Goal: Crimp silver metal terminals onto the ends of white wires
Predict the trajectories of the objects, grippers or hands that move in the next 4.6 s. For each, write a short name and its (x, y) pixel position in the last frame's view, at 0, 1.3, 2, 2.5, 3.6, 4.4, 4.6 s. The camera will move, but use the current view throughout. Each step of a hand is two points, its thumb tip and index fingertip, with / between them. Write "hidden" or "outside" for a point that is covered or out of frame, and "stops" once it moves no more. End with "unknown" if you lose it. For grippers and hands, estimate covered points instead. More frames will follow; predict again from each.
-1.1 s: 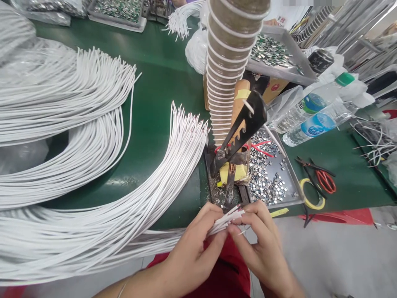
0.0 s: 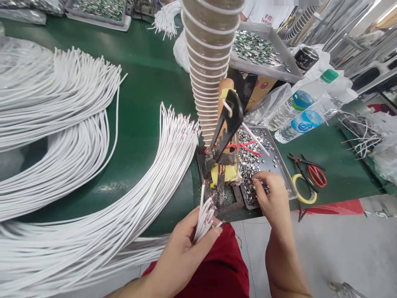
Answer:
bunch of white wires: (204, 219) (193, 208) (198, 215) (215, 225) (211, 231) (196, 221) (198, 220)
small silver metal terminal: (253, 179) (225, 210) (224, 214) hidden hidden hidden hidden
small silver metal terminal: hidden hidden hidden hidden (247, 193) (234, 208) (225, 216)
left hand: (219, 225)/(217, 231) (214, 214)/(209, 221) (213, 219)/(212, 226) (220, 231)/(225, 237) (219, 232)/(222, 246) (215, 222)/(211, 234) (217, 223)/(214, 233)
right hand: (255, 180)/(252, 180) (230, 218)/(226, 218) (236, 220)/(233, 219) (228, 228)/(223, 227) (251, 195)/(245, 195) (242, 210)/(238, 209) (231, 222)/(226, 220)

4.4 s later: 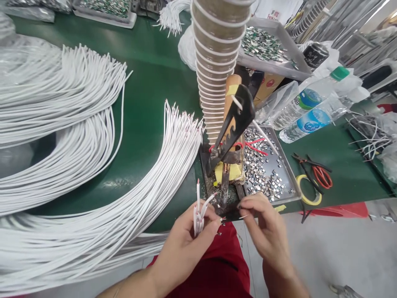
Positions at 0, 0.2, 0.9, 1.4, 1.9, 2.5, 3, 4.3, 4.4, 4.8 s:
bunch of white wires: (199, 219) (201, 218) (195, 209) (193, 214) (208, 222) (214, 230) (204, 226) (196, 216) (196, 215) (193, 208)
small silver metal terminal: (238, 207) (229, 214) (228, 209) (227, 210) (229, 217) hidden hidden hidden hidden hidden
small silver metal terminal: hidden hidden hidden hidden hidden hidden (252, 187) (227, 215) (230, 214) (228, 208)
left hand: (218, 220)/(214, 231) (221, 221)/(217, 231) (220, 215)/(214, 220) (218, 216)/(213, 219) (223, 226)/(222, 235) (222, 228)/(226, 240) (219, 228)/(221, 238) (222, 221)/(216, 227) (222, 219)/(215, 225) (219, 214)/(212, 217)
right hand: (245, 209)/(242, 208) (235, 220)/(229, 219) (237, 216)/(232, 218) (232, 218)/(226, 218) (233, 226)/(228, 227) (231, 228)/(228, 231) (258, 192)/(252, 189) (237, 218)/(229, 217) (240, 217)/(233, 217) (236, 216)/(232, 217)

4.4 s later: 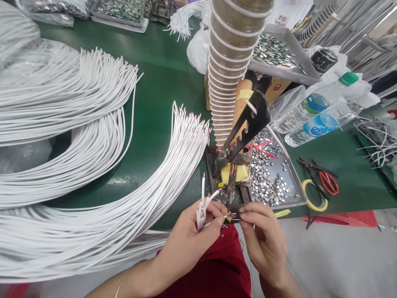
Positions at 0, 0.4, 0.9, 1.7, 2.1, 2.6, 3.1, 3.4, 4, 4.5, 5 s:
bunch of white wires: (202, 214) (199, 207) (199, 214) (204, 214) (219, 228) (219, 232) (227, 236) (216, 225) (206, 221) (206, 216) (203, 208)
small silver metal terminal: hidden hidden hidden hidden hidden hidden hidden hidden (257, 187) (231, 216) (233, 208)
left hand: (227, 219)/(220, 225) (224, 214)/(217, 217) (222, 217)/(218, 223) (227, 221)/(220, 224) (229, 238)/(233, 239) (223, 232)/(227, 245) (227, 234)/(233, 247) (225, 227)/(228, 239) (223, 223)/(219, 232) (225, 220)/(221, 227) (223, 212)/(217, 219)
right hand: (244, 218)/(238, 218) (241, 217)/(237, 218) (237, 220)/(234, 220) (246, 228)/(246, 227) (227, 234)/(223, 234) (236, 234)/(235, 240) (240, 237)/(234, 242) (261, 194)/(255, 192) (262, 191)/(258, 192) (238, 220)/(233, 219) (243, 217)/(237, 219)

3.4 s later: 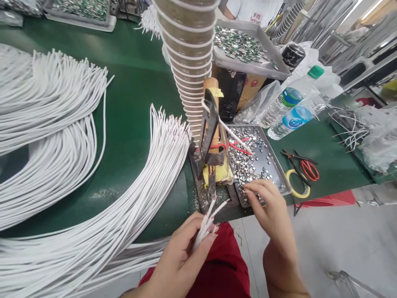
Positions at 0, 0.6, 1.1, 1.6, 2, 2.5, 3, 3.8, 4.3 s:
bunch of white wires: (203, 229) (192, 227) (192, 223) (188, 214) (186, 212) (188, 218) (186, 211) (194, 226) (203, 231)
small silver metal terminal: hidden (243, 185) (218, 218) (219, 210) (217, 209) (216, 216) (216, 210) (222, 225) hidden
left hand: (212, 231)/(216, 242) (210, 226)/(207, 237) (211, 224)/(207, 231) (209, 215)/(202, 223) (207, 216)/(201, 223) (207, 220)/(204, 227) (208, 215)/(202, 221) (211, 229)/(208, 236) (208, 232)/(217, 241)
right hand: (247, 191)/(241, 189) (248, 188)/(245, 189) (225, 220)/(219, 221) (230, 217)/(223, 220) (226, 217)/(220, 221) (225, 220)/(218, 223) (223, 219)/(217, 219) (226, 227)/(224, 230) (223, 225)/(220, 232)

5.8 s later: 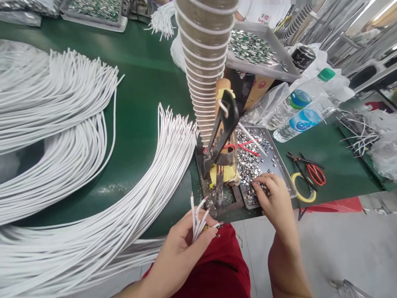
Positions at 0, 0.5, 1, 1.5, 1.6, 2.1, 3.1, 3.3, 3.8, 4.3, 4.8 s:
bunch of white wires: (198, 224) (198, 219) (195, 216) (193, 213) (194, 215) (200, 220) (209, 230) (212, 228) (213, 234) (198, 226) (196, 223)
small silver metal terminal: (252, 182) (228, 213) (225, 214) (224, 211) (223, 212) (225, 218) hidden hidden hidden hidden hidden
left hand: (215, 229)/(214, 233) (214, 221)/(212, 229) (215, 219)/(210, 224) (213, 215)/(209, 221) (214, 217)/(209, 222) (215, 223)/(213, 231) (219, 232)/(219, 239) (217, 232)/(223, 241) (217, 233)/(225, 245) (212, 227)/(216, 231) (212, 223)/(209, 232)
right hand: (256, 181)/(253, 181) (234, 215)/(228, 216) (235, 221)/(229, 222) (232, 218)/(226, 219) (230, 220)/(224, 219) (234, 225)/(231, 222) (225, 231)/(220, 230) (224, 228)/(219, 230) (231, 228)/(224, 229) (247, 182)/(244, 181) (252, 190)/(248, 190)

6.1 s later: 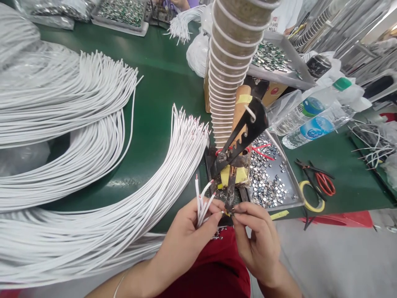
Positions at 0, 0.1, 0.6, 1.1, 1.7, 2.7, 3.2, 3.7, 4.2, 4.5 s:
bunch of white wires: (202, 210) (202, 210) (204, 218) (227, 229) (216, 224) (202, 216) (201, 209) (202, 211) (205, 221) (222, 231)
small silver metal terminal: hidden hidden hidden hidden (254, 187) (232, 216) (233, 211) (231, 213) (234, 220) hidden
left hand: (221, 215)/(217, 218) (221, 215)/(217, 219) (220, 222)/(219, 229) (227, 231)/(236, 245) (222, 229)/(228, 240) (226, 221)/(219, 228) (225, 213)/(216, 220) (225, 217)/(217, 223) (225, 223)/(221, 233) (228, 237)/(229, 245)
right hand: (238, 219)/(233, 219) (237, 219)/(232, 219) (242, 227)/(240, 227) (241, 224)/(238, 229) (259, 190)/(252, 188) (242, 222)/(235, 220) (241, 219)/(237, 221) (237, 220)/(233, 219) (242, 226)/(240, 228) (228, 235)/(225, 235)

